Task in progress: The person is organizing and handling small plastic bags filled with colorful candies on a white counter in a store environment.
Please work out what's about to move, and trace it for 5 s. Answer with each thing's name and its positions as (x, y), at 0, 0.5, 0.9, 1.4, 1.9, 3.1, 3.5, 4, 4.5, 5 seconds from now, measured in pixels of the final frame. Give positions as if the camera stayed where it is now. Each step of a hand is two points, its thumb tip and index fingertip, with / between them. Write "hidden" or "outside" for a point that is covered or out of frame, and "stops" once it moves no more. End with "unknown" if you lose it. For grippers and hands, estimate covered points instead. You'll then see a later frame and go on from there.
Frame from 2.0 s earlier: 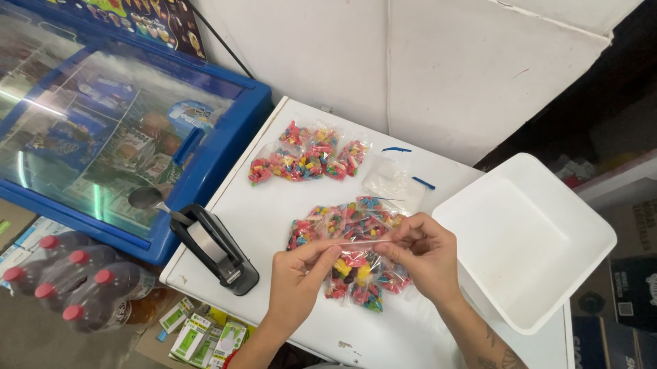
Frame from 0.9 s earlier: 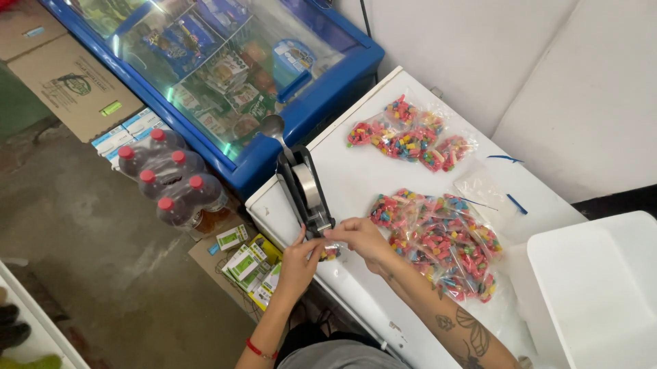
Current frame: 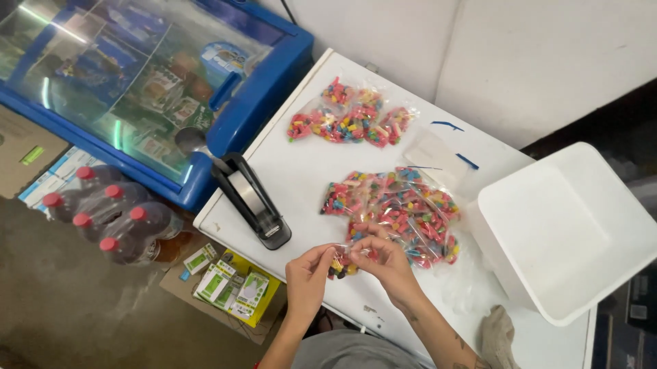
small clear bag of colorful candies: (342, 263) (371, 265) (375, 270) (377, 265) (376, 258) (384, 165) stops
small clear bag of colorful candies: (376, 134) (376, 134) (376, 134) (376, 134) (376, 134) (383, 130) (398, 184) (423, 228) (434, 223) (436, 226)
left hand: (332, 251)/(340, 248) (371, 249)/(379, 247) (376, 254)/(382, 252) (378, 258)/(381, 253) (379, 241)/(381, 245) (378, 156)/(384, 145) (420, 191)/(413, 169) (435, 225)/(446, 216) (440, 212)/(455, 215) (440, 210)/(460, 207)
right hand: (349, 255)/(350, 256) (380, 250)/(392, 231) (391, 254)/(392, 248) (398, 250)/(393, 253) (388, 244)/(389, 246) (391, 125)/(389, 124) (423, 169)/(426, 167) (451, 226)/(441, 214) (485, 220)/(498, 192) (476, 221)/(477, 209)

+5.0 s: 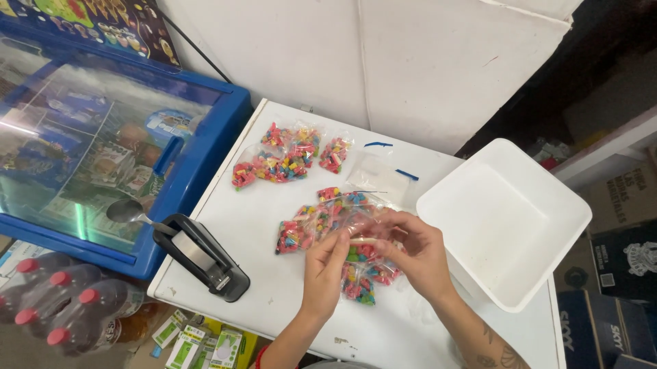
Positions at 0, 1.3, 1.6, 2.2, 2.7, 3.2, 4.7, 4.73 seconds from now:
small clear bag of colorful candies: (361, 246) (372, 280) (366, 269) (342, 266) (230, 328) (219, 317) (316, 284) (318, 284)
left hand: (346, 233)/(367, 226) (340, 268)/(349, 262) (349, 254)/(343, 238) (321, 254)/(333, 249) (224, 316)/(235, 311) (221, 302)/(229, 300) (309, 274)/(319, 274) (311, 273)/(320, 274)
right hand: (379, 236)/(379, 225) (399, 251)/(393, 256) (401, 250)/(392, 255) (360, 248)/(374, 243) (217, 271)/(222, 272) (199, 282)/(214, 283) (320, 275)/(328, 256) (321, 276)/(333, 246)

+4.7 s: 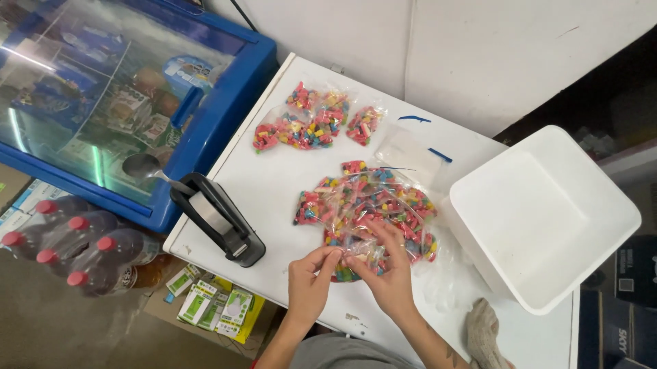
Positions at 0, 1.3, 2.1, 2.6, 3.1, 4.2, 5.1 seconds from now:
small clear bag of colorful candies: (348, 268) (373, 258) hidden hidden hidden hidden hidden
small clear bag of colorful candies: (363, 125) (363, 125) (363, 125) (363, 127) (373, 183) (394, 244) (402, 233)
left hand: (337, 251)/(346, 253) (361, 242)/(368, 245) (335, 222)/(340, 217) (335, 191)/(341, 186) (393, 188)/(367, 151) (420, 254)/(419, 238) (413, 239)/(419, 214)
right hand: (348, 256)/(364, 226) (375, 250)/(371, 242) (376, 155)/(381, 163) (363, 117)/(380, 110) (387, 161)/(388, 143) (435, 221)/(421, 203) (445, 226)/(439, 231)

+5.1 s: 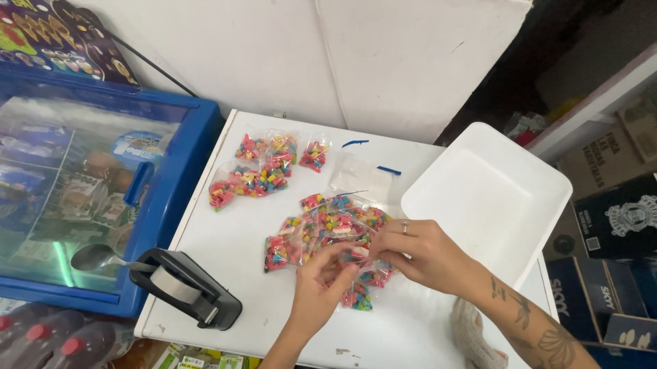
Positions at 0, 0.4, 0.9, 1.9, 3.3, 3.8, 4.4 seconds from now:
small clear bag of colorful candies: (356, 259) (359, 264) (367, 257) (366, 254) (372, 264) (361, 269) (278, 329)
left hand: (357, 266)/(359, 241) (352, 256)/(356, 246) (353, 251)/(358, 242) (362, 250)/(358, 231) (362, 256)/(345, 255) (340, 269)/(344, 257) (270, 330)/(273, 320)
right hand: (374, 250)/(371, 256) (372, 268)/(382, 233) (388, 249)/(384, 243) (385, 240)/(383, 235) (385, 254)/(394, 255) (379, 254)/(381, 242) (296, 279)/(285, 279)

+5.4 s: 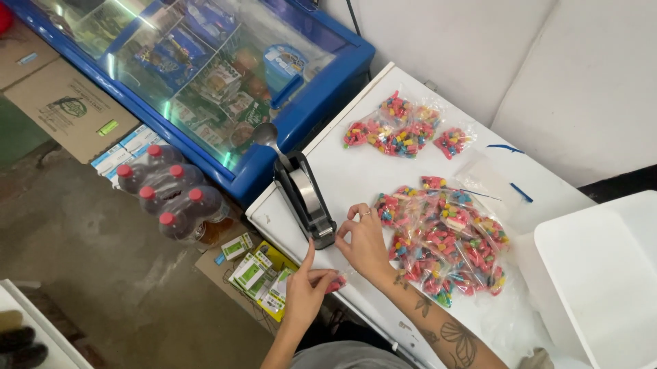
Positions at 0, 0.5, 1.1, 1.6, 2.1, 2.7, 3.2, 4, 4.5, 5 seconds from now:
small clear bag of colorful candies: (335, 283) (391, 284) (467, 295) (481, 294) (495, 282) (476, 267) hidden hidden hidden hidden
small clear bag of colorful candies: (451, 142) (451, 142) (451, 142) (451, 142) (451, 142) (451, 142) (451, 142) (477, 146) (485, 230) (490, 249)
left hand: (334, 273)/(311, 240) (384, 271)/(381, 255) (468, 278)/(464, 265) (485, 280)/(483, 268) (487, 282)/(506, 259) (469, 256)/(475, 243) (447, 218)/(447, 202) (429, 219)/(430, 207) (496, 216)/(500, 214) (508, 240)/(511, 236)
right hand: (334, 233)/(341, 240) (405, 283)/(402, 282) (475, 283)/(490, 268) (490, 288)/(498, 288) (497, 280)/(497, 274) (488, 258)/(481, 252) (459, 166)/(456, 164) (478, 138)/(479, 135) (532, 215)/(526, 210) (547, 249)/(549, 245)

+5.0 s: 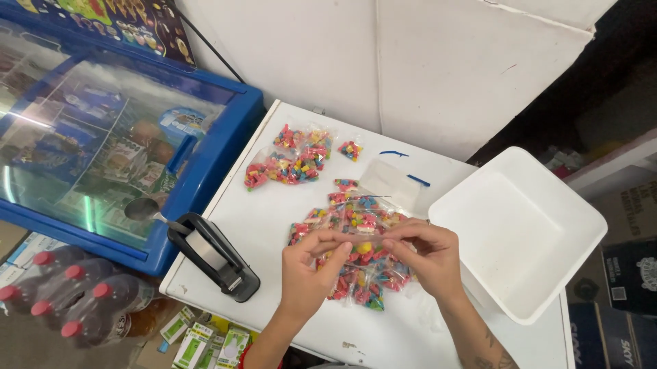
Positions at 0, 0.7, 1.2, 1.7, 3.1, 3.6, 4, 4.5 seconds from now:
small clear bag of colorful candies: (363, 252) (376, 294) (372, 286) (362, 274) (266, 334) (247, 312) (248, 311) (295, 304)
left hand: (348, 246)/(352, 241) (344, 269)/(347, 276) (351, 284)/(350, 279) (350, 269)/(344, 266) (249, 329)/(262, 320) (233, 306)/(243, 300) (234, 305)/(242, 299) (280, 292)/(290, 285)
right hand: (386, 242)/(385, 237) (406, 258)/(405, 266) (404, 266)/(401, 280) (386, 262)/(397, 253) (267, 269)/(263, 271) (217, 280)/(230, 282) (256, 280)/(257, 281) (289, 293)/(294, 296)

